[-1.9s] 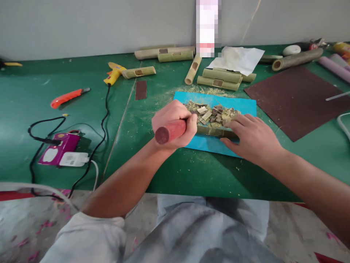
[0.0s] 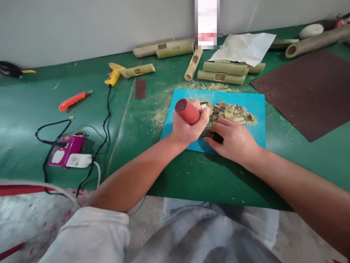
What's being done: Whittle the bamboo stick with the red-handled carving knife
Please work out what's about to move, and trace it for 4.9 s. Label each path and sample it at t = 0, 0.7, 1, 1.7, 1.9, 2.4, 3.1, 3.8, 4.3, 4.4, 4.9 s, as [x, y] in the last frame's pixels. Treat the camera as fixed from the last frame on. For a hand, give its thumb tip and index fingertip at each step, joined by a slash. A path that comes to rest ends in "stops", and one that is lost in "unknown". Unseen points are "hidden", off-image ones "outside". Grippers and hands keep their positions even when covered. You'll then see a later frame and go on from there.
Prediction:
red-handled carving knife: [191, 115] [186, 111] [183, 108] [186, 128] [186, 131] [187, 131] [188, 129] [188, 132] [179, 131] [177, 131] [172, 130]
dark green bamboo stick: [208, 133] [206, 136] [206, 136] [211, 142] [210, 144] [210, 143] [210, 142] [213, 142] [209, 142] stops
left hand: [209, 107]/[198, 122] [211, 103]/[200, 120] [208, 105]/[199, 121] [206, 134]/[206, 130] [205, 138]/[206, 134] [206, 136]/[207, 133] [206, 135]/[205, 132] [212, 142]/[211, 138] [207, 134]/[200, 138] [206, 133]/[197, 138] [202, 132]/[194, 137]
right hand: [207, 137]/[212, 140] [207, 139]/[209, 139] [208, 139]/[210, 137] [211, 145]/[214, 140] stops

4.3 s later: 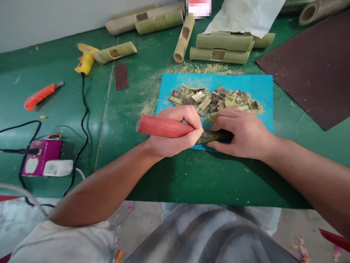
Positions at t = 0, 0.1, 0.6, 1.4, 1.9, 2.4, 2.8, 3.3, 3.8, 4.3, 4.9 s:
red-handled carving knife: [171, 129] [167, 128] [161, 128] [181, 130] [176, 128] [164, 129] [173, 127] [182, 130] [166, 132] [174, 126] [181, 131]
left hand: [206, 130]/[197, 135] [204, 129]/[194, 136] [200, 129]/[190, 135] [207, 138]/[209, 132] [207, 135]/[206, 137] [200, 129]/[192, 135] [204, 130]/[203, 130] [213, 140]/[209, 133] [202, 130]/[194, 138] [208, 130]/[203, 131] [211, 137]/[210, 138]

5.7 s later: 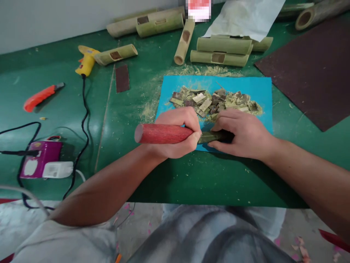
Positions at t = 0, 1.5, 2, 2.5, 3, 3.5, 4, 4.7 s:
red-handled carving knife: [167, 134] [175, 129] [176, 130] [177, 130] [177, 131] [177, 133] stops
left hand: [204, 131]/[195, 139] [203, 127]/[197, 135] [203, 128]/[199, 136] [203, 127]/[200, 135] [204, 128]/[201, 135] [205, 128]/[201, 135] [204, 130]/[202, 137] [204, 127]/[203, 134]

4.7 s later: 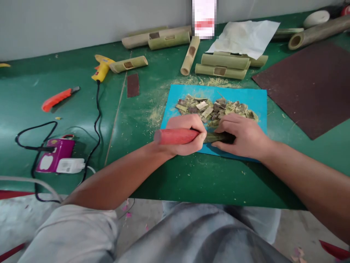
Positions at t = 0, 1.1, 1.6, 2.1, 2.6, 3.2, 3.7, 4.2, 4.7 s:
red-handled carving knife: [180, 137] [192, 132] [180, 131] [178, 126] [191, 130] [181, 136] [187, 130] [191, 132] [192, 135]
dark green bamboo stick: [211, 137] [219, 137] [212, 138] [210, 138] [217, 138] [212, 138] [216, 138] stops
left hand: [206, 132]/[205, 138] [215, 138]/[215, 136] [208, 132]/[199, 139] [210, 128]/[203, 132] [217, 140]/[215, 135] [207, 135]/[202, 142] [213, 134]/[209, 135] [218, 142]/[215, 136] [217, 145]/[217, 139]

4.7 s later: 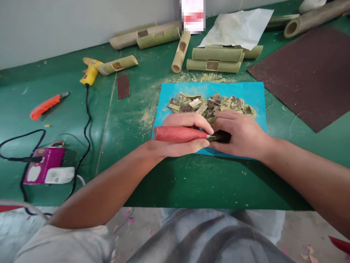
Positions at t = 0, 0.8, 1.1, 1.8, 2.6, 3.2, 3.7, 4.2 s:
red-handled carving knife: [184, 135] [183, 133] [185, 136] [181, 133] [182, 135] [164, 139] [181, 131] [165, 133]
left hand: [211, 144]/[212, 138] [207, 137]/[210, 137] [213, 143]/[209, 138] [212, 137]/[208, 137] [208, 137]/[208, 140] [195, 131]/[191, 140] [210, 137]/[208, 135] [195, 129]/[192, 139]

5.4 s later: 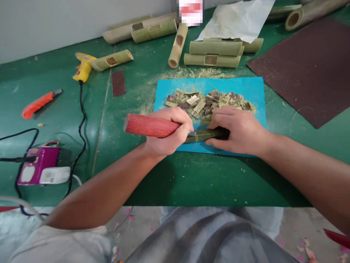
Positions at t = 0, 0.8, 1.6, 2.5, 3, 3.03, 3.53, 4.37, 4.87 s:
red-handled carving knife: [157, 127] [160, 128] [161, 140] [165, 147] [180, 190] [179, 192] [176, 158] [180, 145] [160, 153]
dark green bamboo stick: [204, 135] [205, 132] [203, 142] [204, 141] [205, 141] [205, 141] [210, 140] [212, 140] [204, 141]
left hand: [191, 124]/[191, 132] [192, 118]/[195, 123] [196, 142]/[196, 142] [200, 151]/[199, 148] [207, 179]/[199, 170] [208, 180]/[199, 171] [210, 169]/[208, 154] [212, 149]/[209, 144] [198, 143]/[193, 151]
right hand: [208, 139]/[213, 135] [212, 136]/[211, 132] [210, 145]/[207, 138] [210, 145]/[205, 141] [210, 144]/[206, 139] [210, 144]/[206, 139] [211, 144]/[206, 141] [211, 143]/[211, 143] [210, 144]/[210, 142]

